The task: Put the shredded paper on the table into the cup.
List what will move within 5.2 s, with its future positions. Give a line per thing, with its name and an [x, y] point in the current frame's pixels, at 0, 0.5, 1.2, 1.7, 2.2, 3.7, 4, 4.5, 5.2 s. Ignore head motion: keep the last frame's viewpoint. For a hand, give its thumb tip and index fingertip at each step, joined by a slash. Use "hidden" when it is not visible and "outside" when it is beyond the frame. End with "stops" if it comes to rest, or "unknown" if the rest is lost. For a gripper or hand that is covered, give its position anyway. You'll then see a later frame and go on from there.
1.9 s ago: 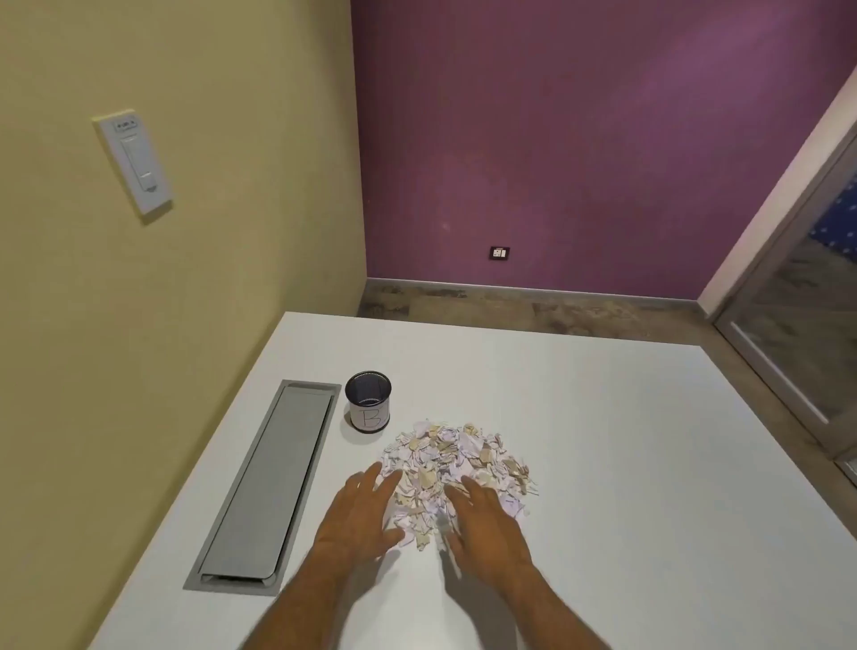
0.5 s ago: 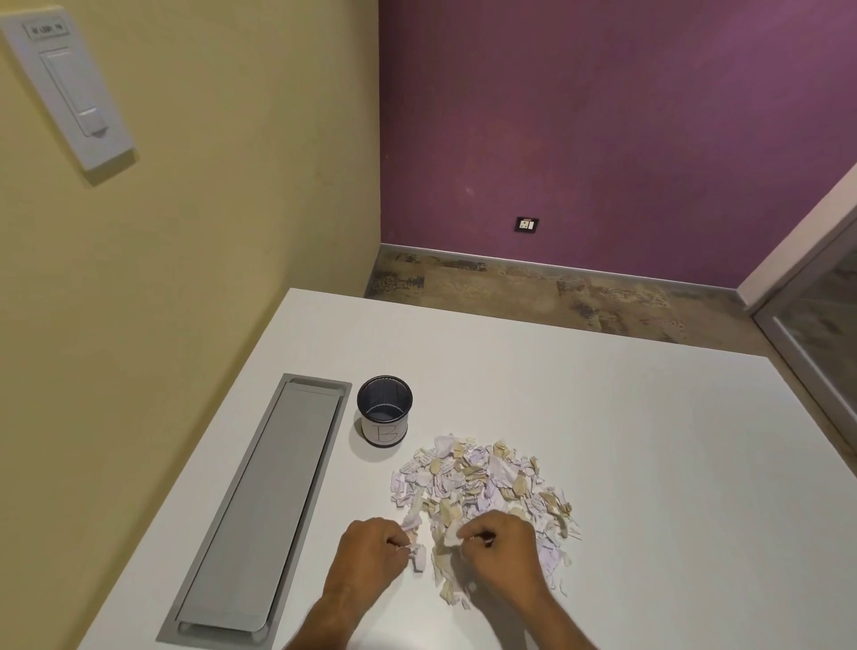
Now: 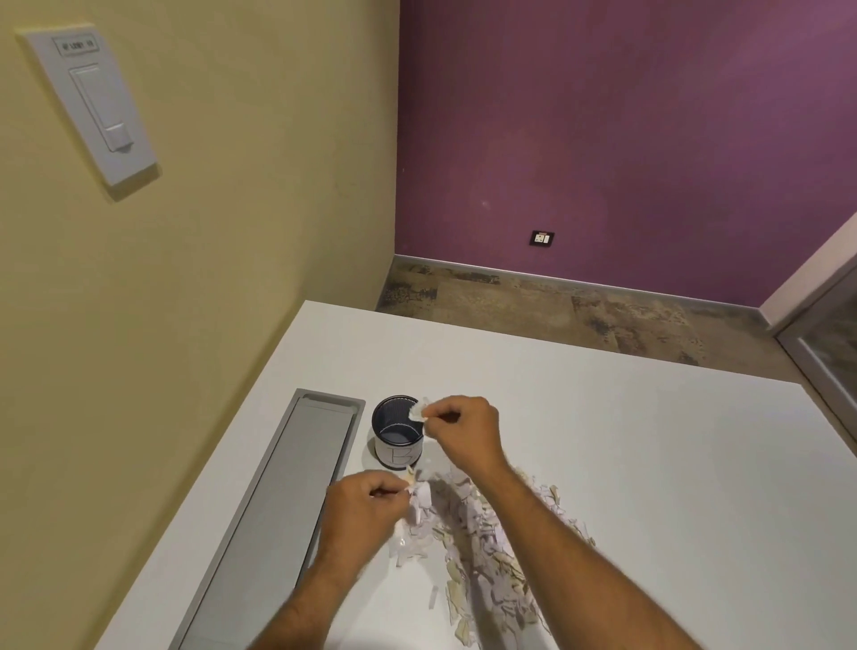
bunch of paper shreds: [418, 496] [398, 418] [399, 434] [399, 434] [399, 434] hidden hidden hidden hidden
bunch of paper shreds: hidden hidden hidden hidden hidden hidden hidden [453, 530] [433, 494]
bunch of paper shreds: hidden hidden hidden hidden hidden hidden hidden [462, 500] [462, 456]
left hand: [406, 500]/[414, 489] [390, 417]/[392, 413] [386, 495]/[364, 461] [435, 540]/[416, 503] [413, 525]/[420, 520] [416, 401]/[412, 385] [457, 530]/[463, 496] [450, 534]/[452, 529] [449, 502]/[435, 479]
right hand: [430, 425]/[420, 416] [430, 418]/[411, 409] [445, 501]/[431, 481] [437, 506]/[427, 498] [446, 476]/[435, 470] [471, 456]/[464, 443] [470, 498]/[450, 484] [474, 496]/[456, 485] [476, 456]/[459, 443]

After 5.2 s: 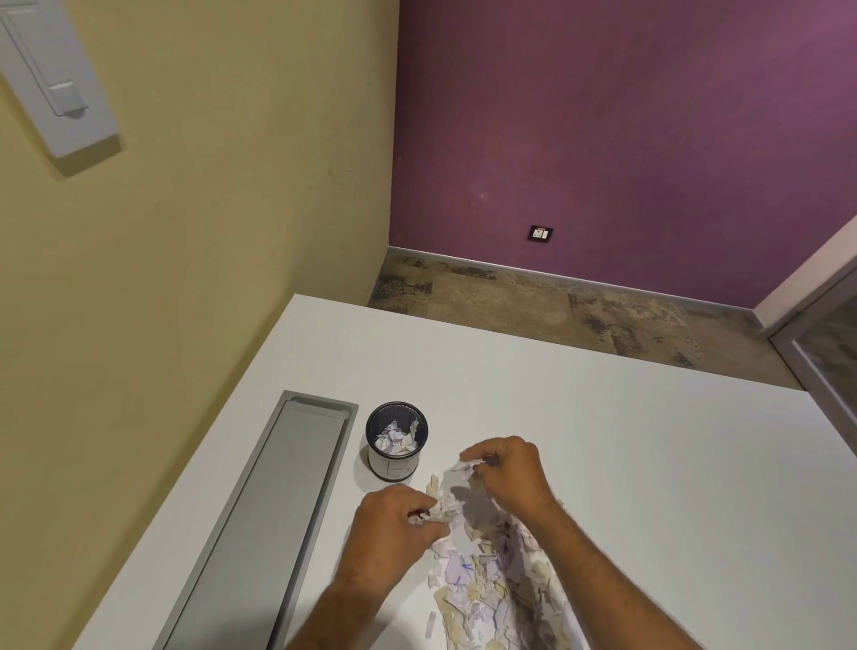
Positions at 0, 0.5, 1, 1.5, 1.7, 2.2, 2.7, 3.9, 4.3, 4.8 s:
bunch of paper shreds: [434, 515] [373, 389] [399, 419] hidden hidden hidden hidden hidden hidden hidden
bunch of paper shreds: [465, 470] [398, 418] hidden hidden hidden hidden hidden hidden hidden hidden
left hand: [452, 525]/[436, 497] [389, 402]/[372, 390] [409, 431]/[394, 413] [442, 477]/[434, 447] [473, 638]/[450, 550] [458, 612]/[451, 594] [431, 563]/[431, 558] [399, 431]/[406, 412] [403, 436]/[405, 424] [402, 434]/[404, 422]
right hand: [479, 470]/[462, 456] [408, 417]/[390, 406] [454, 439]/[436, 431] [475, 552]/[461, 522] [484, 608]/[453, 565] [472, 585]/[452, 575] [467, 536]/[457, 525] [452, 431]/[433, 406] [455, 512]/[456, 516] [431, 504]/[434, 507]

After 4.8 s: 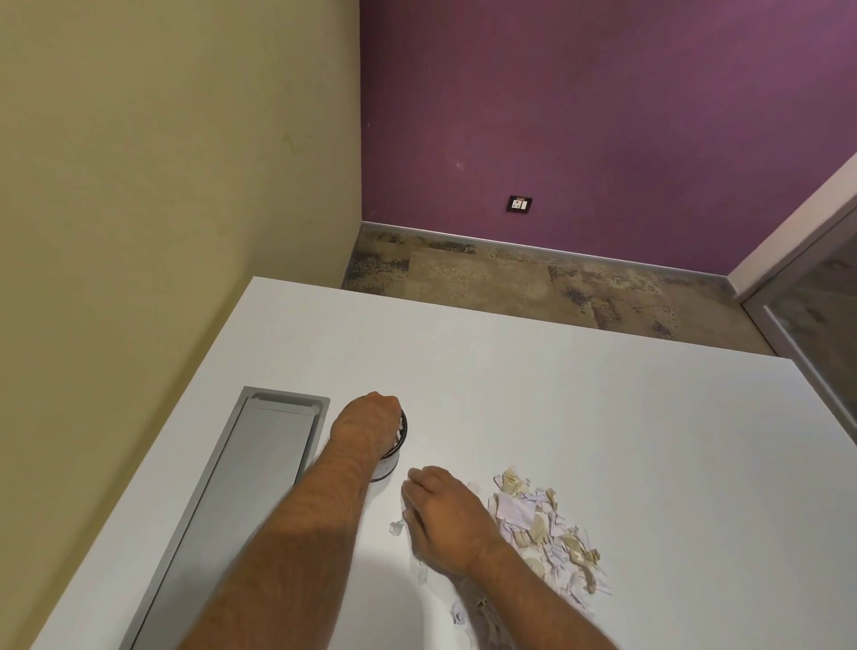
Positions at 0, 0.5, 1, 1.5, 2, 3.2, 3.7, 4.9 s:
bunch of paper shreds: hidden hidden hidden hidden [441, 566] [357, 479] [376, 418] [378, 420]
left hand: [379, 430]/[381, 415] [386, 426]/[392, 411] [364, 521]/[353, 499] [434, 624]/[416, 537] [442, 578]/[445, 548] [371, 481]/[368, 469] [373, 424]/[372, 414] [474, 629]/[459, 553]
right hand: [413, 507]/[416, 509] [418, 571]/[423, 577] [442, 515]/[445, 504] [462, 582]/[449, 543] [459, 600]/[451, 582] [382, 409]/[383, 398] [413, 437]/[384, 416] [498, 577]/[480, 539]

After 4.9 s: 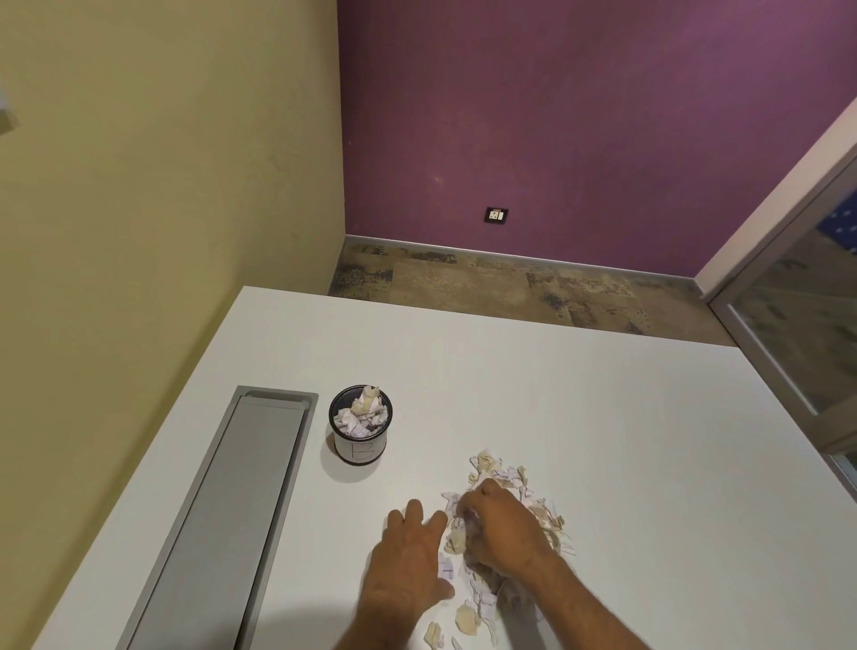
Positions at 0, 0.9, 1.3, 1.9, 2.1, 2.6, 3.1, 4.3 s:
left hand: [453, 588]/[439, 524] [414, 541]/[427, 538] [381, 499]/[391, 483] [352, 409]/[361, 399] [356, 409]/[359, 398] [458, 525]/[455, 471] [455, 551]/[454, 528] [368, 488]/[366, 474]
right hand: [474, 542]/[458, 511] [437, 473]/[442, 459] [372, 413]/[369, 400] [402, 403]/[399, 389] [436, 424]/[431, 409] [484, 539]/[475, 497] [485, 536]/[468, 528] [373, 404]/[360, 399]

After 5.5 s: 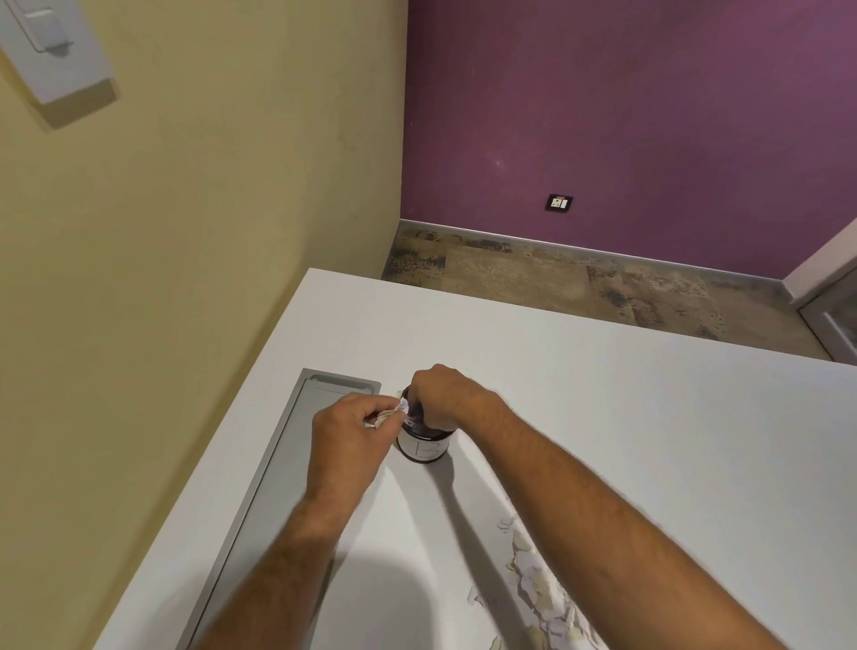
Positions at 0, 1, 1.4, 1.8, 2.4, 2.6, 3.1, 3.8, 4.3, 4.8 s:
bunch of paper shreds: hidden hidden hidden [531, 588] [553, 552] [553, 500] [443, 390] hidden hidden hidden
left hand: [403, 412]/[404, 402] [482, 456]/[480, 439] outside/[517, 601] [534, 629]/[513, 590] [545, 619]/[520, 552] [532, 596]/[516, 562] [510, 587]/[510, 557] [434, 415]/[431, 409] [444, 405]/[434, 395] [520, 565]/[523, 486]
right hand: [427, 410]/[420, 411] [545, 546]/[528, 523] [564, 637]/[529, 560] [545, 600]/[519, 567] [547, 568]/[550, 571] [536, 510]/[544, 507] [443, 400]/[439, 394] [465, 409]/[448, 388] [526, 444]/[510, 425] [548, 511]/[536, 482]

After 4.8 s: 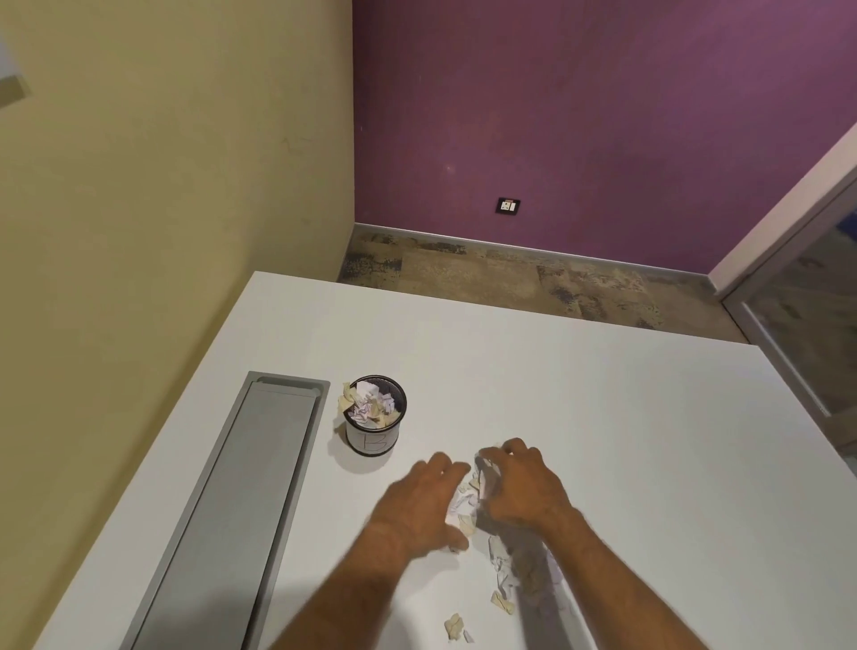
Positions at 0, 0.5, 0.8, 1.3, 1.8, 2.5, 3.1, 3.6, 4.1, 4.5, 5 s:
bunch of paper shreds: hidden [474, 495] [482, 485] [373, 394] hidden hidden hidden hidden hidden hidden hidden
bunch of paper shreds: hidden hidden [450, 504] [428, 525] [396, 527] [367, 501] [357, 408] hidden hidden hidden hidden
left hand: [464, 543]/[466, 469] [465, 530]/[461, 496] [454, 513]/[448, 515] [446, 526]/[448, 530] [412, 530]/[405, 526] [385, 496]/[382, 492] [364, 410]/[362, 405] [384, 406]/[382, 404] [375, 407]/[384, 402] [433, 407]/[432, 402] [476, 504]/[461, 473]
right hand: [490, 491]/[481, 466] [476, 505]/[464, 503] [479, 492]/[471, 485] [371, 405]/[365, 389] [372, 411]/[370, 405] [375, 411]/[372, 403] [393, 411]/[376, 391] [456, 432]/[450, 413] [530, 466]/[523, 453] [522, 468]/[525, 440] [487, 471]/[480, 464]

